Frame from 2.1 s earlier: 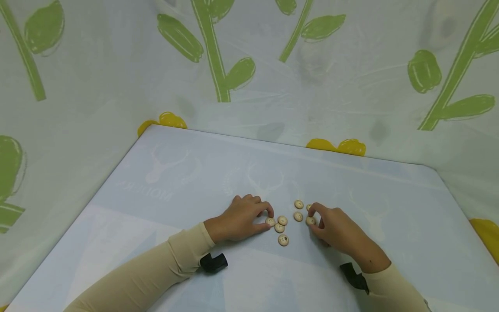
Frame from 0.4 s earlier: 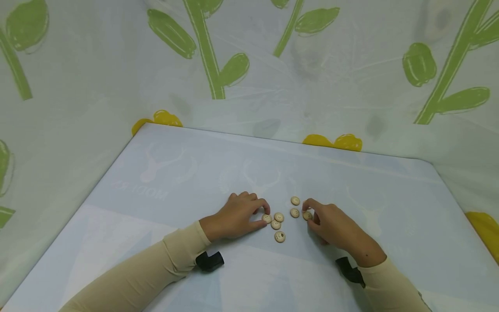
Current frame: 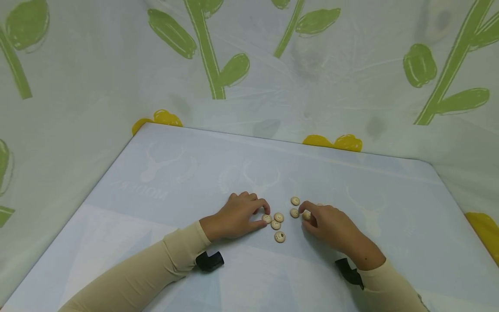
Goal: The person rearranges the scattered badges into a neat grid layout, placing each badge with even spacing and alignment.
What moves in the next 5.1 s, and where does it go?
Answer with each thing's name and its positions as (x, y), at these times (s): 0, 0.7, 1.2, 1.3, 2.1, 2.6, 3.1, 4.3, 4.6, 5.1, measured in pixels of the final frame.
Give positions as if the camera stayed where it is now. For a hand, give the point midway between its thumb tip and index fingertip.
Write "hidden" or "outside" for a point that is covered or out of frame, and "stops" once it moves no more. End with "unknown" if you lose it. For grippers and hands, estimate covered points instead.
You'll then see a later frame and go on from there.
round beige badge with dark spot: (280, 237) (280, 237) (279, 237) (279, 237) (281, 238) (283, 239) (286, 241) (314, 222) (319, 219) (322, 219)
right hand: (300, 220) (286, 234) (278, 242) (278, 245) (279, 244) (281, 244) (287, 244) (313, 225) (318, 221) (320, 221)

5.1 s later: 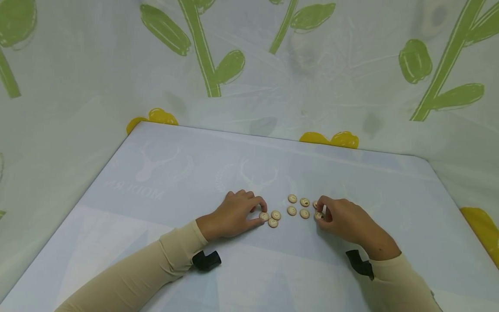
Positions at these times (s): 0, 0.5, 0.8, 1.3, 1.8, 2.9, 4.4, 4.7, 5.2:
right hand: (317, 219) (318, 219) (317, 219) (316, 219) (317, 218) (300, 218) (279, 223) stops

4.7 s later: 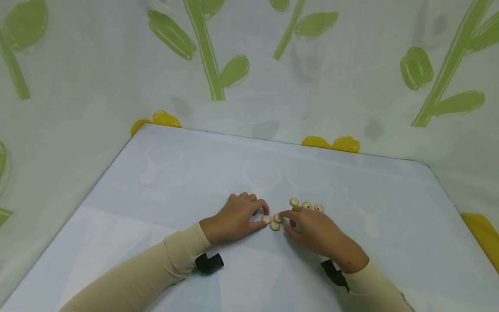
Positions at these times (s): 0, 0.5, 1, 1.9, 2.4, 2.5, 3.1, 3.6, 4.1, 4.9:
round beige badge: (278, 218) (277, 219) (278, 218) (281, 222) (283, 224) (283, 225) (288, 224) (291, 224) stops

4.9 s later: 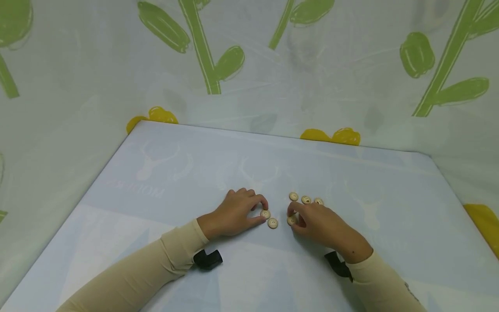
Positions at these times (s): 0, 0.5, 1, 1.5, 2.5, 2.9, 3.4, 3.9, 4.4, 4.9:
round beige badge: (273, 223) (273, 223) (273, 223) (271, 222) (275, 228) (274, 228) (276, 227) (276, 228) (279, 227) (283, 225)
right hand: (290, 224) (284, 220) (274, 227) (273, 227) (273, 231) (272, 231) (272, 230) (275, 231) (279, 229) (283, 227)

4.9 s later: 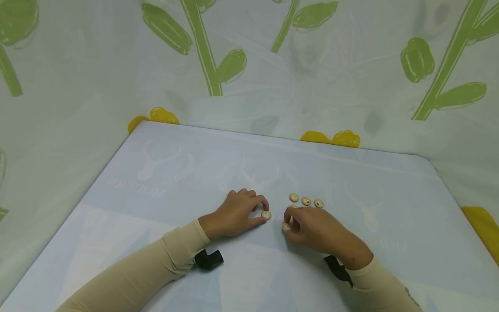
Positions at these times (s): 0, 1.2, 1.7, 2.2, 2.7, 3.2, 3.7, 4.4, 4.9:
round beige badge: (286, 227) (299, 222) (301, 222) (303, 224) stops
right hand: (286, 229) (300, 226) (302, 226) (304, 226) (303, 227) (304, 228) (304, 227) (306, 213) (322, 201)

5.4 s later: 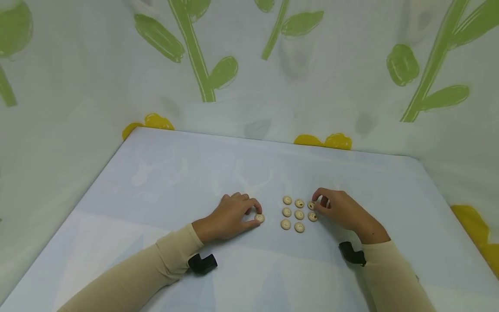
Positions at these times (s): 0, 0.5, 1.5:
round beige badge: (260, 218) (265, 217) (315, 230)
left hand: (259, 220) (265, 219) (316, 231)

